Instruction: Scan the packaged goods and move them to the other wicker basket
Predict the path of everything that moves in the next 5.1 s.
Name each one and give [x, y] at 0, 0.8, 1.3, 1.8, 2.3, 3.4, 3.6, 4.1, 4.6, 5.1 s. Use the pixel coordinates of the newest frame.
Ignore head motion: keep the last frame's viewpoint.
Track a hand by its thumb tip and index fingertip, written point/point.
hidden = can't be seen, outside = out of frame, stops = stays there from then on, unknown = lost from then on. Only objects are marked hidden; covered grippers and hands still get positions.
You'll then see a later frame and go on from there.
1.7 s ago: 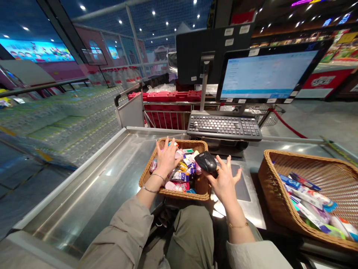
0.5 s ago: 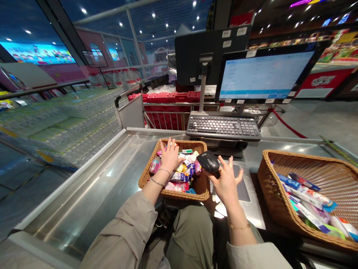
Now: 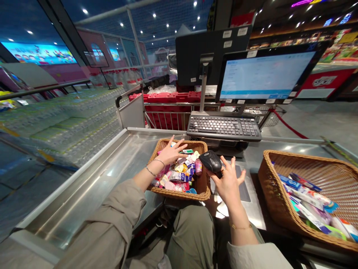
black barcode scanner: [211, 162] [212, 163] [212, 162] [213, 163] [213, 163] [212, 163] [212, 163] [213, 163] [223, 161] [234, 160]
small white and yellow packet: [192, 157] [192, 157] [191, 153] [194, 152] [194, 152] [194, 152] [194, 152] [194, 151] [201, 149] [209, 149]
left hand: [177, 158]/[187, 158] [177, 159]/[178, 155] [188, 155]/[183, 151] [193, 154]/[187, 152] [193, 154]/[187, 152] [193, 154]/[188, 152] [192, 154]/[188, 151] [193, 154]/[188, 152] [199, 154]/[193, 151] [208, 152]/[201, 150]
right hand: [211, 169]/[212, 168] [212, 169]/[212, 169] [213, 169]/[213, 167] [215, 171]/[215, 167] [214, 171]/[214, 166] [214, 171]/[214, 165] [214, 171]/[214, 167] [214, 171]/[215, 169] [222, 170]/[224, 170] [234, 170]/[235, 169]

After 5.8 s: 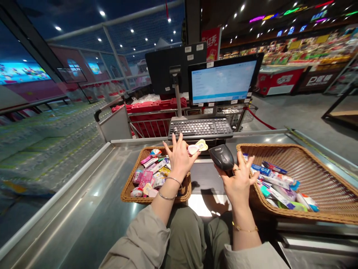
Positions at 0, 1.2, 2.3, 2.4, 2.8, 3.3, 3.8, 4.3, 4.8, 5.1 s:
black barcode scanner: [222, 158] [250, 158] [298, 170] [297, 169] [257, 160] [207, 161] [190, 170] [188, 171] [185, 172] [185, 172]
small white and yellow packet: [198, 147] [224, 140] hidden hidden hidden [259, 164] stops
left hand: [198, 151]/[190, 150] [228, 147]/[217, 145] [273, 146]/[256, 140] [265, 144]/[252, 138] [228, 158]/[219, 146] [187, 168]/[178, 154] [165, 181]/[161, 166] [159, 185]/[159, 170] [153, 179]/[152, 168] [154, 179]/[153, 173]
right hand: [223, 168]/[223, 165] [242, 165]/[248, 163] [275, 168]/[307, 175] [274, 168]/[303, 174] [243, 163]/[261, 161] [207, 170]/[209, 168] [191, 177]/[193, 175] [189, 179]/[192, 177] stops

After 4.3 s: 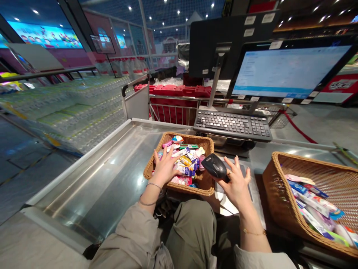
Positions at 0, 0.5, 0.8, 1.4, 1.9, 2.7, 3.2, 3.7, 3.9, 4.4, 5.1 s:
flat pink packet: hidden hidden hidden [174, 161] [179, 158] [179, 163] [181, 161] [183, 158] [187, 154] [196, 151] [204, 148]
left hand: [179, 171]/[181, 157] [174, 164]/[174, 153] [174, 164]/[173, 158] [178, 150]/[174, 154] [173, 144]/[173, 151] [172, 172]/[174, 152] [175, 167]/[177, 153] [179, 165]/[177, 153] [182, 162]/[180, 149] [190, 156]/[188, 144] [198, 153]/[196, 141]

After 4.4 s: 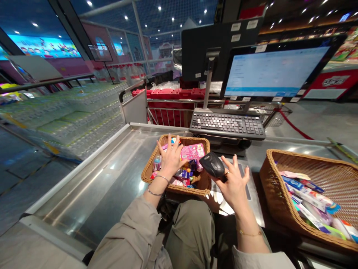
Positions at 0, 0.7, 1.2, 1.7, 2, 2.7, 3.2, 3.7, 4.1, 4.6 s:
black barcode scanner: [212, 164] [211, 164] [211, 164] [211, 164] [211, 164] [211, 166] [211, 167] [212, 166] [219, 164] [229, 162]
flat pink packet: [192, 152] [199, 149] [201, 149] [201, 149] [200, 149] [196, 147] [195, 147] [196, 146] [201, 148] [209, 149]
left hand: [186, 157]/[184, 146] [194, 154]/[191, 142] [194, 154]/[193, 142] [194, 155]/[193, 143] [194, 154]/[193, 143] [189, 152]/[192, 139] [188, 151]/[191, 138] [189, 152]/[191, 138] [193, 153]/[195, 139] [201, 154]/[200, 140]
right hand: [213, 173]/[215, 170] [213, 173]/[215, 170] [214, 173]/[215, 170] [214, 174]/[215, 170] [215, 173]/[215, 171] [215, 175]/[214, 172] [213, 176]/[214, 173] [214, 176]/[215, 172] [220, 173]/[221, 170] [229, 173]/[231, 168]

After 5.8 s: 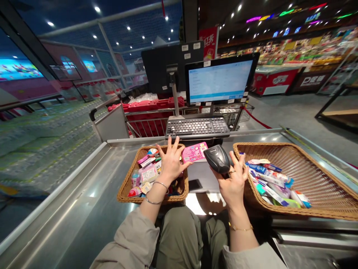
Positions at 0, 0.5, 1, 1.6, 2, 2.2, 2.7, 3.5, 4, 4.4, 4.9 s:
black barcode scanner: [217, 158] [223, 157] [235, 157] [249, 158] [256, 159] [259, 160] [288, 165] [292, 167] [251, 160] [220, 159] [194, 164]
flat pink packet: [195, 152] [199, 152] [208, 149] [219, 148] [225, 148] [227, 148] [246, 147] [268, 186] stops
left hand: [191, 161]/[185, 148] [198, 160]/[190, 149] [208, 158]/[199, 148] [220, 158]/[209, 146] [226, 157]/[214, 146] [229, 158]/[217, 147] [247, 156]/[233, 142] [244, 160]/[233, 141] [219, 166]/[207, 148] [196, 171]/[185, 154] [165, 179]/[157, 163]
right hand: [216, 169]/[218, 165] [220, 167]/[224, 160] [228, 165]/[236, 159] [238, 165]/[247, 161] [243, 163]/[255, 163] [246, 164]/[255, 165] [268, 165]/[289, 169] [271, 166]/[299, 172] [241, 165]/[255, 161] [215, 168]/[223, 159] [192, 172]/[196, 171]

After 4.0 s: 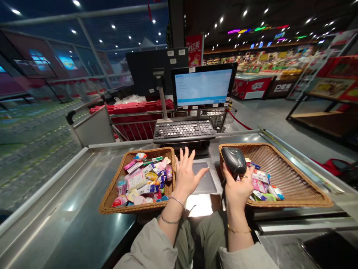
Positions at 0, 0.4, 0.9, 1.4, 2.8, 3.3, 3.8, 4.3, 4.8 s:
black barcode scanner: [234, 161] [206, 161] [182, 167] [171, 172] [168, 172] [170, 171] [172, 169] [182, 163] [195, 160]
pale rectangular plastic box: [136, 180] [136, 180] [138, 180] [140, 180] [153, 175] [150, 177] [150, 174] [159, 164] [168, 159]
left hand: [206, 168]/[195, 151] [184, 174]/[173, 158] [153, 184]/[145, 169] [144, 187]/[139, 171] [156, 182]/[152, 169] [146, 191]/[142, 171] [146, 186]/[141, 171] [157, 176]/[148, 162] [167, 169]/[157, 156]
right hand: [225, 166]/[237, 161] [202, 171]/[209, 161] [180, 176]/[184, 174] [171, 181]/[175, 178] [171, 179]/[173, 177] [172, 178]/[175, 177] [173, 177]/[177, 176] [183, 172]/[185, 170] [195, 170]/[197, 162]

